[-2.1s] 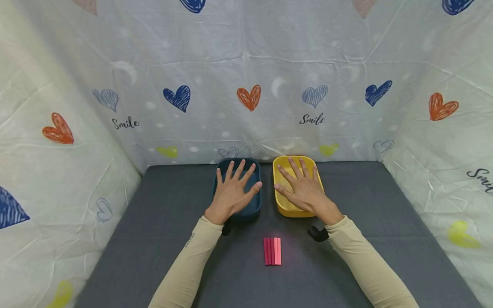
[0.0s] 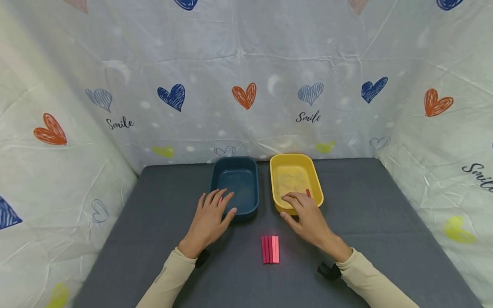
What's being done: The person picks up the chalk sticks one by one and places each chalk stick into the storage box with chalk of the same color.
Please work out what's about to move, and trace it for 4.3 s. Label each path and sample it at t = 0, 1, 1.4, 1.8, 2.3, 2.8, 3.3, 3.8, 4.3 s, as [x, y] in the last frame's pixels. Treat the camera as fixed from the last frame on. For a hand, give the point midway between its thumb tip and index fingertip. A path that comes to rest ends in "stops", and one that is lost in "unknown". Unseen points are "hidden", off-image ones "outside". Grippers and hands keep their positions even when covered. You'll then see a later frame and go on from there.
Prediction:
light pink chalk stick: [277, 249] [277, 249] [277, 249] [277, 249] [278, 250] [278, 240] [279, 223] [271, 213] [262, 203]
left hand: [221, 200] [217, 212] stops
right hand: [266, 204] [260, 233] [259, 242] [260, 247] [260, 247] [262, 236] [263, 221] [256, 211] [246, 201]

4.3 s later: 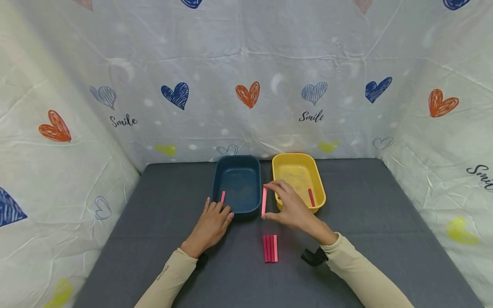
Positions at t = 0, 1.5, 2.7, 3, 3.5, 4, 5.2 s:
light pink chalk stick: [264, 202] [235, 186] [230, 192] [228, 194] stops
right hand: [248, 200] [221, 183] [214, 189] [213, 192] [214, 193] [213, 187] [235, 197]

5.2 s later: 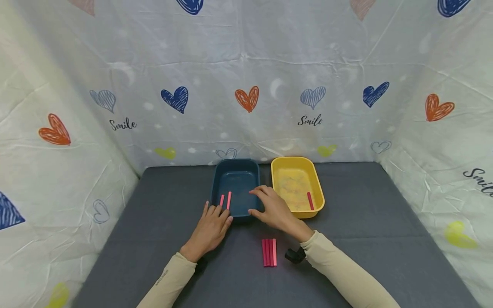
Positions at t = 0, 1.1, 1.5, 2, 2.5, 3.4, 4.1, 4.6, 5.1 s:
light pink chalk stick: [275, 252] [275, 252] [275, 252] [275, 252] [275, 252] [278, 234] [275, 214] [265, 205] [253, 195]
right hand: [235, 200] [254, 230] [258, 241] [260, 248] [259, 250] [263, 232] [260, 213] [251, 203] [239, 194]

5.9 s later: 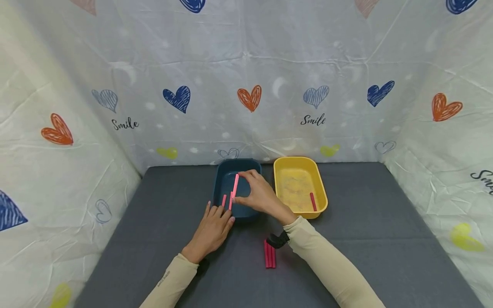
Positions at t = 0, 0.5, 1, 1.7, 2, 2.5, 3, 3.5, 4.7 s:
light pink chalk stick: [235, 187] [231, 188] [229, 190] [228, 195] stops
right hand: [222, 185] [218, 185] [216, 188] [215, 194] [215, 192] [217, 184] [224, 186] [232, 191] [265, 202]

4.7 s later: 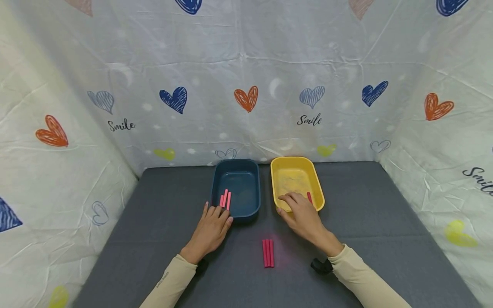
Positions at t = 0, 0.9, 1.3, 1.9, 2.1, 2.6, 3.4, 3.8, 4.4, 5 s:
left hand: [217, 216] [217, 216] [217, 216] [217, 215] [217, 215] [218, 214] [238, 222] [246, 230] [252, 246] [252, 251]
right hand: [263, 202] [287, 206] [291, 209] [293, 212] stops

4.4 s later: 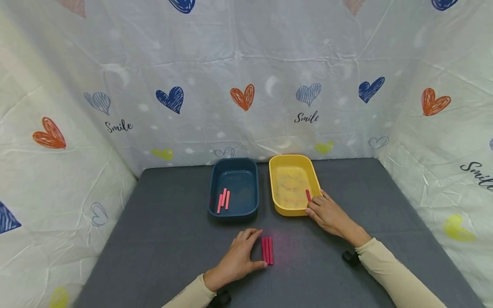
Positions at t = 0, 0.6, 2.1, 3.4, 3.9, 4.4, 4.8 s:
dark pink chalk stick: [263, 251] [264, 252] [266, 221] [289, 184] [294, 182] [299, 184] [300, 186]
left hand: [250, 244] [251, 249] [253, 220] [274, 183] [280, 182] [285, 184] [286, 186]

